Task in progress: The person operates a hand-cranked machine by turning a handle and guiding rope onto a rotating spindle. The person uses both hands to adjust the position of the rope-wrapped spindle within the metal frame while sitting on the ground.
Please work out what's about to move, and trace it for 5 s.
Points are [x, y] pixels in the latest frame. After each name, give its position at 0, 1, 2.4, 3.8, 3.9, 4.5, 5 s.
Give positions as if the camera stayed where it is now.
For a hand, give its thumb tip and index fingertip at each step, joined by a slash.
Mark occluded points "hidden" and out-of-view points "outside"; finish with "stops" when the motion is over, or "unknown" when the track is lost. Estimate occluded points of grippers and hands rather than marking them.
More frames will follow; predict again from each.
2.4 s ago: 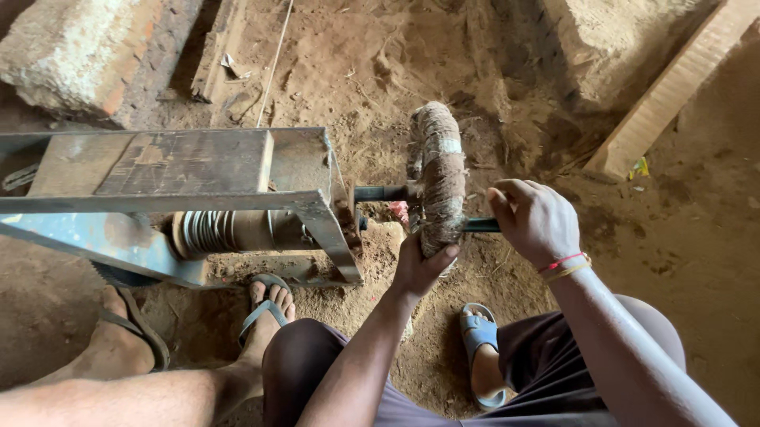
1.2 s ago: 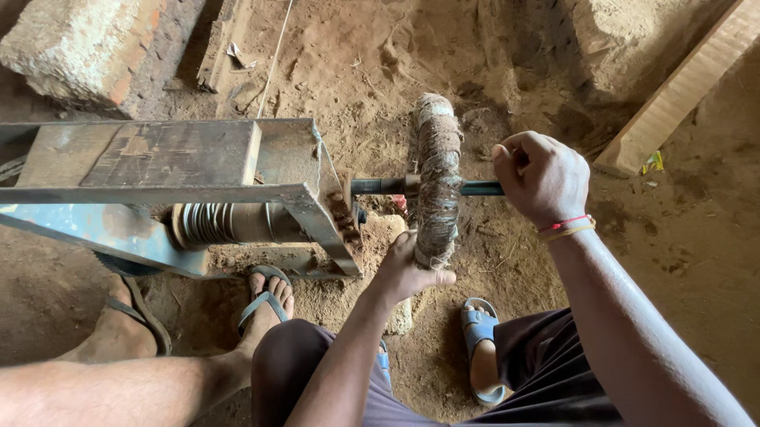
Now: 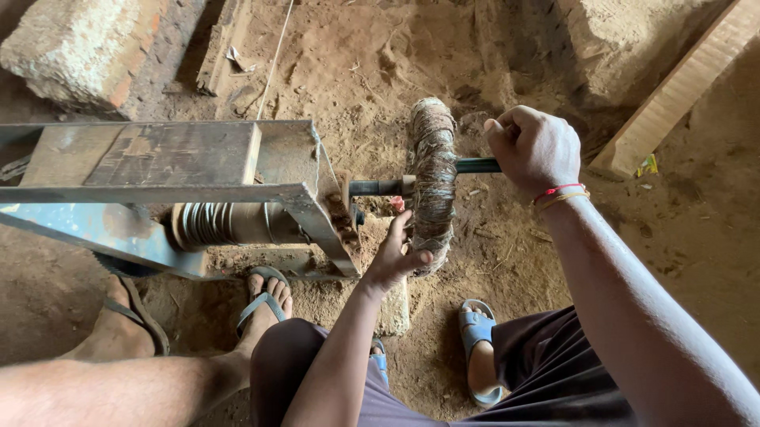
left hand: [424, 257]/[411, 211] [429, 232]/[429, 219] [439, 233]/[439, 233] [437, 239]/[443, 237] [439, 237]/[445, 236] [448, 250]/[441, 243] [445, 247]/[441, 233]
right hand: [488, 125]/[502, 134] [485, 95]/[500, 108] [487, 73]/[500, 87] [478, 72]/[492, 84] [478, 72]/[491, 84] [467, 81]/[488, 100] [460, 121]/[483, 119]

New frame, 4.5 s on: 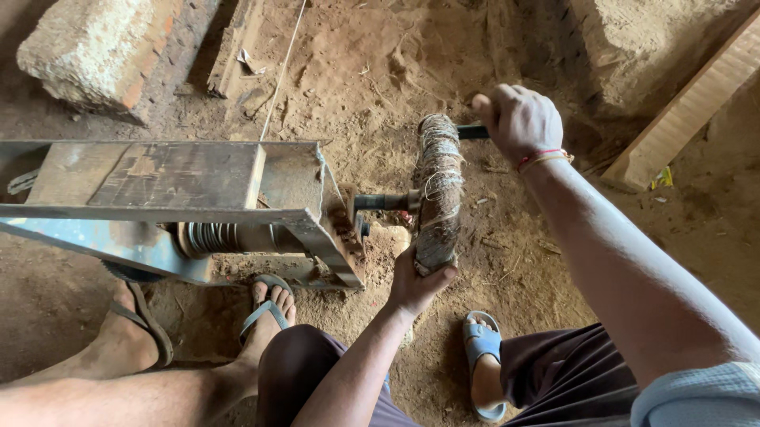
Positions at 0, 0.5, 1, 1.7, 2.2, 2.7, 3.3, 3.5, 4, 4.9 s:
left hand: [453, 270]/[445, 260] [450, 269]/[445, 251] [449, 276]/[446, 259] [459, 301]/[451, 257] [464, 288]/[462, 254] [431, 285]/[443, 244] [425, 271]/[416, 219] [424, 269]/[417, 219] [429, 255]/[420, 220] [425, 269]/[431, 209]
right hand: [477, 99]/[497, 118] [469, 138]/[492, 135] [471, 135]/[488, 135] [465, 136]/[479, 135] [464, 135]/[477, 129] [468, 136]/[476, 129] [465, 134]/[482, 129] [465, 134]/[483, 130] [466, 131]/[481, 132] [473, 130]/[482, 135]

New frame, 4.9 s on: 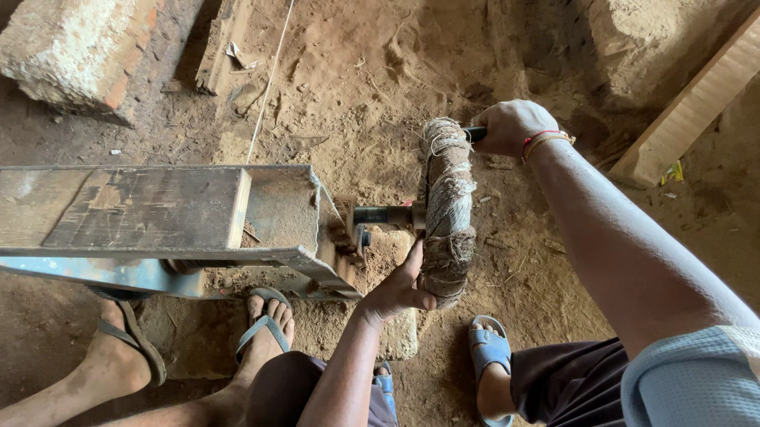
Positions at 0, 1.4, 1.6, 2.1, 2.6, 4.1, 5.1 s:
rope-wrapped crank wheel with handle: [448, 211] [452, 211] [451, 211] [454, 210] [453, 210] [448, 222] [442, 226]
left hand: [426, 304]/[432, 226] [435, 295]/[435, 229] [435, 290]/[434, 231] [438, 271]/[443, 233] [439, 304]/[435, 225] [437, 277]/[449, 246] [431, 264]/[444, 241]
right hand: [477, 138]/[486, 143] [479, 148]/[481, 143] [477, 147]/[479, 143] [480, 153]/[476, 144] [477, 155]/[474, 146] [409, 177]/[426, 135] [418, 152]/[409, 146]

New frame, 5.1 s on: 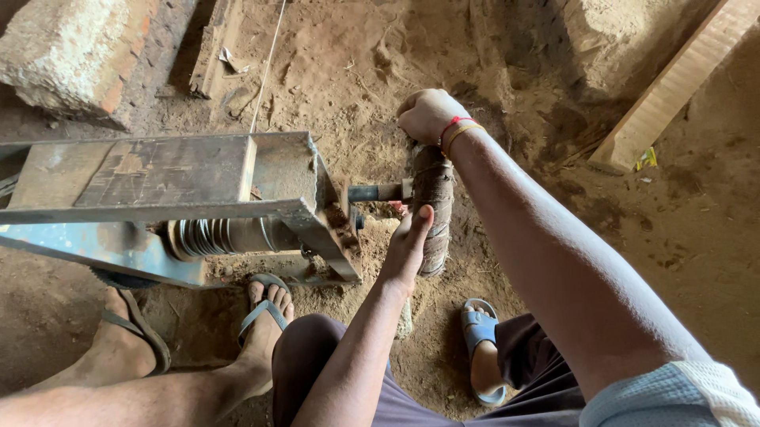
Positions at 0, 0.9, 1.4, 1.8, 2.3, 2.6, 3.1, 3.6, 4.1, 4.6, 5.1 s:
left hand: [423, 215]/[435, 205] [448, 259]/[444, 241] [451, 247]/[446, 240] [451, 247]/[448, 241] [442, 247]/[442, 242] [445, 244]/[445, 234] [445, 231]/[444, 236] [448, 251]/[437, 239] [451, 286]/[422, 231] [452, 282]/[421, 232] [448, 283]/[440, 237]
right hand: [407, 122]/[399, 119] [408, 117]/[396, 117] [411, 112]/[395, 115] [408, 113]/[394, 111] [404, 106]/[408, 110] [396, 151]/[414, 96] [409, 143]/[403, 107] [409, 138]/[403, 109] [407, 137]/[402, 109] [408, 131]/[399, 106] [406, 127]/[398, 109]

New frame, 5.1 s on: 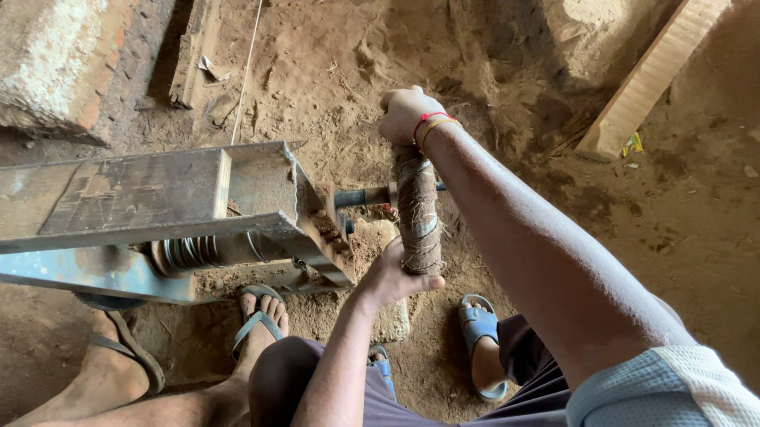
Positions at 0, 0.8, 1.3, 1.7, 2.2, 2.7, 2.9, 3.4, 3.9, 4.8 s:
left hand: [441, 285]/[431, 238] [413, 264]/[414, 220] [414, 252]/[418, 221] [417, 246]/[408, 223] [413, 248]/[419, 218] [409, 230]/[419, 221] [408, 235]/[419, 224] [426, 277]/[427, 235] [430, 263]/[431, 236] [423, 262]/[435, 248]
right hand: [390, 128]/[381, 110] [393, 127]/[385, 111] [394, 126]/[386, 123] [400, 100]/[399, 91] [392, 163]/[391, 117] [393, 149]/[383, 123] [392, 148]/[383, 125] [391, 146]/[382, 124] [390, 137]/[382, 119] [388, 130]/[378, 122]

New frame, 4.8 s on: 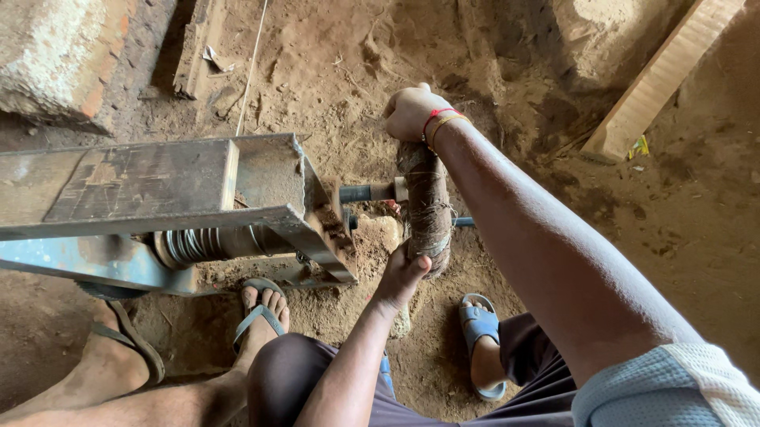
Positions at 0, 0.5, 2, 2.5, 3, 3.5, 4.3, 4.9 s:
left hand: [427, 261]/[439, 248] [425, 241]/[441, 231] [448, 255]/[445, 241] [443, 234]/[443, 220] [421, 282]/[405, 227] [441, 284]/[431, 254] [446, 275]/[433, 258] [446, 272]/[437, 256]
right hand: [394, 128]/[384, 120] [398, 129]/[405, 131] [396, 191]/[427, 122] [400, 168]/[409, 110] [399, 152]/[406, 104] [390, 148]/[402, 106] [390, 130]/[398, 127] [393, 132]/[405, 137]

